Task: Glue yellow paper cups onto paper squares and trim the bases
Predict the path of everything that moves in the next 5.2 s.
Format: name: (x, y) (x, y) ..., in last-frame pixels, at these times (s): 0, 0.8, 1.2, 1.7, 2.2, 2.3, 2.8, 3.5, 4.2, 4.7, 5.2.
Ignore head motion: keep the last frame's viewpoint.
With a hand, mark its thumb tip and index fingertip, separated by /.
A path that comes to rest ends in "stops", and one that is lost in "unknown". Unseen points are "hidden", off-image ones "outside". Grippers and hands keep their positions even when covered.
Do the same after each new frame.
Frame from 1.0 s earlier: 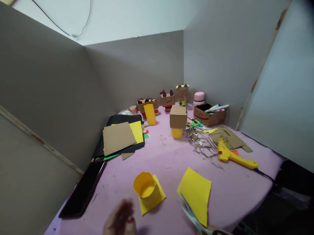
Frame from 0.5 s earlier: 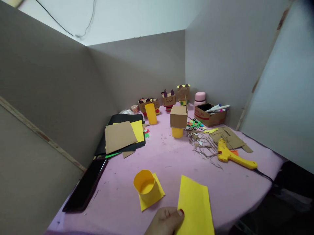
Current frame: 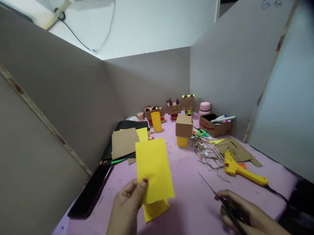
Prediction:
yellow paper sheet: (155, 170) (149, 153) (146, 150) (145, 148) (144, 149) (143, 149) (140, 150) (137, 146) (118, 150) (166, 169) (187, 197)
black-handled scissors: (223, 202) (164, 149) (161, 146) stops
cardboard box head with ears: (184, 125) (184, 125) (184, 125) (184, 125) (184, 125) (183, 126) (160, 120) (162, 130) stops
yellow paper cup with square base: (156, 208) (156, 208) (156, 208) (156, 208) (156, 208) (156, 208) (156, 208) (156, 208) (150, 150) (148, 148) (148, 148)
left hand: (149, 179)/(150, 183) (142, 153)/(145, 154) (140, 152)/(143, 155) (136, 152)/(140, 155) (137, 151)/(141, 153) (137, 152)/(141, 153) (135, 151)/(138, 153) (129, 152)/(135, 154) (114, 155)/(121, 155) (153, 163)/(151, 173) (174, 195)/(175, 183)
right hand: (219, 214)/(212, 203) (164, 151)/(166, 148) (161, 151)/(162, 147) (160, 149)/(160, 147) (185, 128)/(201, 113) (184, 125)/(200, 110) (158, 118)/(175, 105) (145, 160)/(146, 154) (150, 142)/(152, 142) (183, 134)/(184, 131) (188, 147)/(191, 152)

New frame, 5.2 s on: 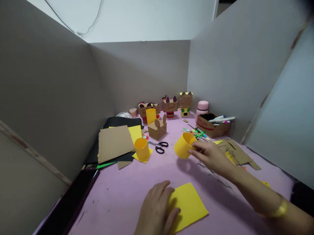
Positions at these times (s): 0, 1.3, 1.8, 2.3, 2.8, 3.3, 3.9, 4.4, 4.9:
short yellow paper cup: (185, 146) (190, 208) (186, 211) (187, 213) (183, 203) stops
left hand: (173, 208)/(174, 192) (185, 228)/(167, 186) unknown
right hand: (189, 150)/(193, 157) (191, 230)/(190, 185) (192, 231)/(189, 183) (197, 233)/(189, 185) outside/(196, 180) (215, 180)/(212, 166) (208, 175)/(203, 164) (207, 173)/(202, 165) (243, 176)/(238, 158)

